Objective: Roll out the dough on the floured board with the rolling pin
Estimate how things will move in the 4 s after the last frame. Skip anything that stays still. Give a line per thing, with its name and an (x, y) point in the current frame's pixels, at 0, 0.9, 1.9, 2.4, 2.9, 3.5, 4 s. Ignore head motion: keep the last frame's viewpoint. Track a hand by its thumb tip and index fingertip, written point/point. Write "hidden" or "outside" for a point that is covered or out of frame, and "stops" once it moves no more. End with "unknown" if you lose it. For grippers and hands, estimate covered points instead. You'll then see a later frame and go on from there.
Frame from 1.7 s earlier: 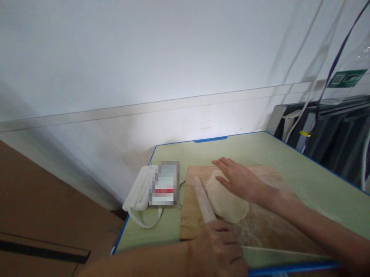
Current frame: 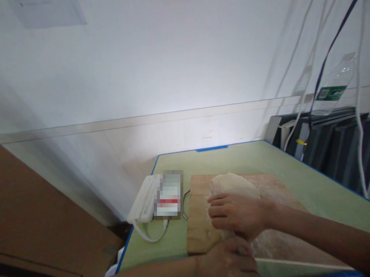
floured wooden rolling pin: (223, 219) (240, 194) (239, 189) stops
left hand: outside (223, 197)/(217, 200) (227, 172)/(220, 175) (225, 173)/(218, 179) stops
right hand: (226, 239)/(221, 235) (258, 199)/(243, 187) (246, 179)/(236, 175) (246, 178)/(244, 181) (246, 178)/(247, 184) (245, 177)/(246, 181) (246, 177)/(244, 179)

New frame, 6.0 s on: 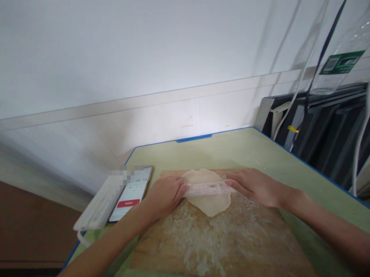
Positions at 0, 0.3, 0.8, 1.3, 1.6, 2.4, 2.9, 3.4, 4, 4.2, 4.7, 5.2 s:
floured wooden rolling pin: (207, 189) (206, 192) (208, 196) (207, 207) (207, 200) (209, 214) (205, 197) (208, 210) (204, 192) (204, 194) (205, 199) (214, 210)
left hand: (187, 184)/(184, 193) (186, 198)/(181, 200) (187, 202)/(180, 206) (192, 214)/(186, 210) (183, 189)/(185, 194) (191, 232)/(197, 196) (183, 201)/(189, 182) (192, 226)/(197, 189) (185, 203)/(188, 178) (185, 216)/(190, 181) (182, 245)/(191, 193) (196, 261)/(201, 216)
right hand: (226, 184)/(215, 186) (229, 191)/(214, 183) (227, 190)/(215, 187) (224, 205)/(225, 201) (226, 174)/(225, 178) (234, 232)/(209, 187) (227, 190)/(213, 170) (234, 224)/(210, 189) (226, 193)/(212, 170) (228, 199)/(212, 175) (226, 195)/(211, 174) (226, 198)/(210, 177)

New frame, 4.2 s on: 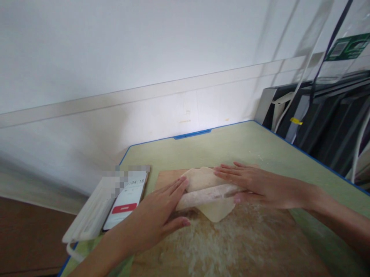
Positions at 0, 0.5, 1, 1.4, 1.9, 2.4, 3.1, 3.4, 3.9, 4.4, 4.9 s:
floured wooden rolling pin: (207, 195) (208, 201) (218, 212) (211, 203) (216, 204) (221, 207) (210, 200) (210, 201) (211, 201) (218, 208) (211, 200)
left hand: (188, 221)/(191, 182) (185, 253)/(193, 195) (202, 266)/(205, 218) (198, 232)/(195, 198) (204, 256)/(205, 203) (204, 262)/(204, 207) (188, 211)/(189, 187) (192, 219)/(191, 189) (192, 216)/(190, 190) (199, 241)/(203, 203) (189, 211)/(191, 188)
right hand: (233, 200)/(214, 174) (231, 196)/(213, 173) (232, 200)/(212, 176) (226, 180)/(215, 167) (228, 177)/(216, 168) (231, 184)/(216, 171) (230, 170)/(220, 157) (231, 173)/(219, 160) (229, 173)/(220, 160) (231, 181)/(217, 170) (232, 168)/(221, 156)

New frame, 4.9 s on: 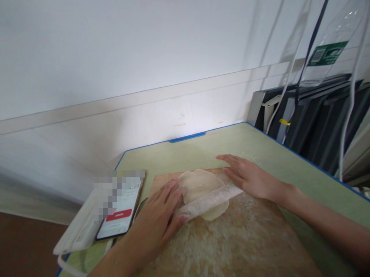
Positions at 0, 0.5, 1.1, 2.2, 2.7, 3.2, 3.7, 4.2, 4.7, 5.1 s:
left hand: (184, 215)/(186, 191) (195, 235)/(198, 202) (183, 210)/(182, 187) (185, 224)/(189, 193) (188, 226)/(189, 193) (187, 213)/(186, 188) (188, 219)/(187, 192) (193, 218)/(187, 191) (191, 218)/(188, 192) (189, 212)/(186, 187)
right hand: (225, 170)/(215, 158) (225, 170)/(216, 161) (225, 171)/(215, 163) (221, 180)/(209, 169) (223, 183)/(209, 174) (219, 172)/(210, 164) (220, 177)/(209, 173) (220, 179)/(209, 171) (221, 179)/(210, 171) (223, 182)/(210, 172)

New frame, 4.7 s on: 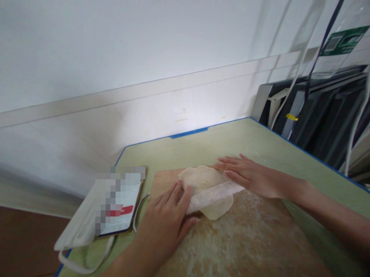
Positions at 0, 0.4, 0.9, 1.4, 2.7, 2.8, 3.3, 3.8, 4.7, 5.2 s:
left hand: (193, 216)/(191, 189) (191, 209)/(188, 184) (190, 204)/(188, 180) (190, 205)/(188, 181) (190, 203)/(188, 180) (191, 206)/(188, 181) stops

